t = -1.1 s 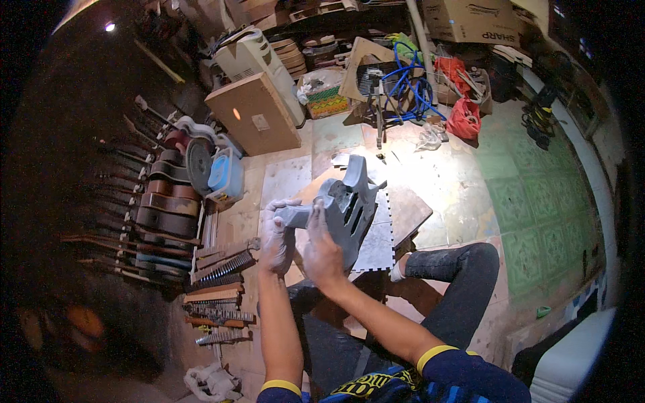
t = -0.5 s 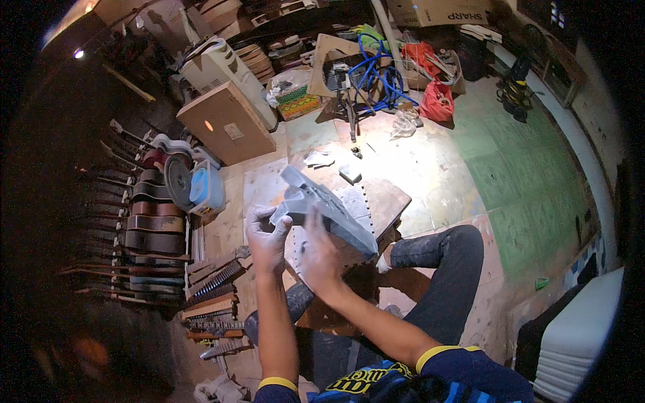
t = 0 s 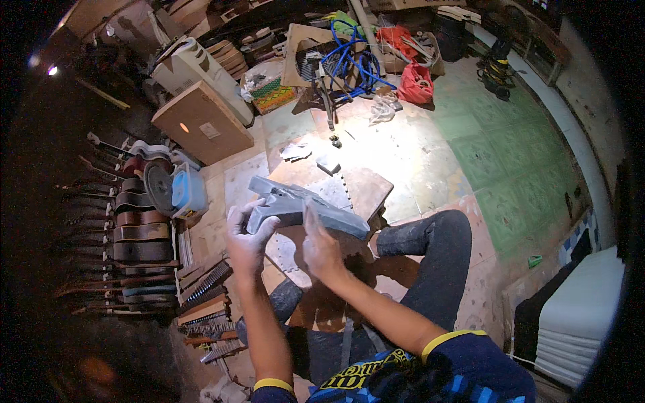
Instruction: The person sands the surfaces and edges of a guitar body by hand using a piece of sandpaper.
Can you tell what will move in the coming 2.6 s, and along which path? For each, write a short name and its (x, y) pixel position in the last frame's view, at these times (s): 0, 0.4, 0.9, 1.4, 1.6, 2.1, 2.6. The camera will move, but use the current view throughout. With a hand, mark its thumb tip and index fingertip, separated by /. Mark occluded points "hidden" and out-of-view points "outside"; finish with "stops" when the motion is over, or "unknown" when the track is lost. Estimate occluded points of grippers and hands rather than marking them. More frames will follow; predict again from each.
gray guitar body: (300, 209) (306, 209) (288, 206) (282, 203) (282, 203) (289, 193) (285, 172)
left hand: (280, 220)/(265, 202) (286, 218)/(266, 205) (220, 195)/(223, 206) (234, 197)/(206, 199) (229, 186)/(201, 196) (248, 179)/(237, 169) (251, 142)/(241, 147)
right hand: (314, 241)/(312, 203) (325, 238)/(320, 203) (355, 226)/(353, 207) (351, 243)/(344, 235) (372, 258)/(357, 249) (377, 249)/(362, 248) (373, 241)/(368, 238)

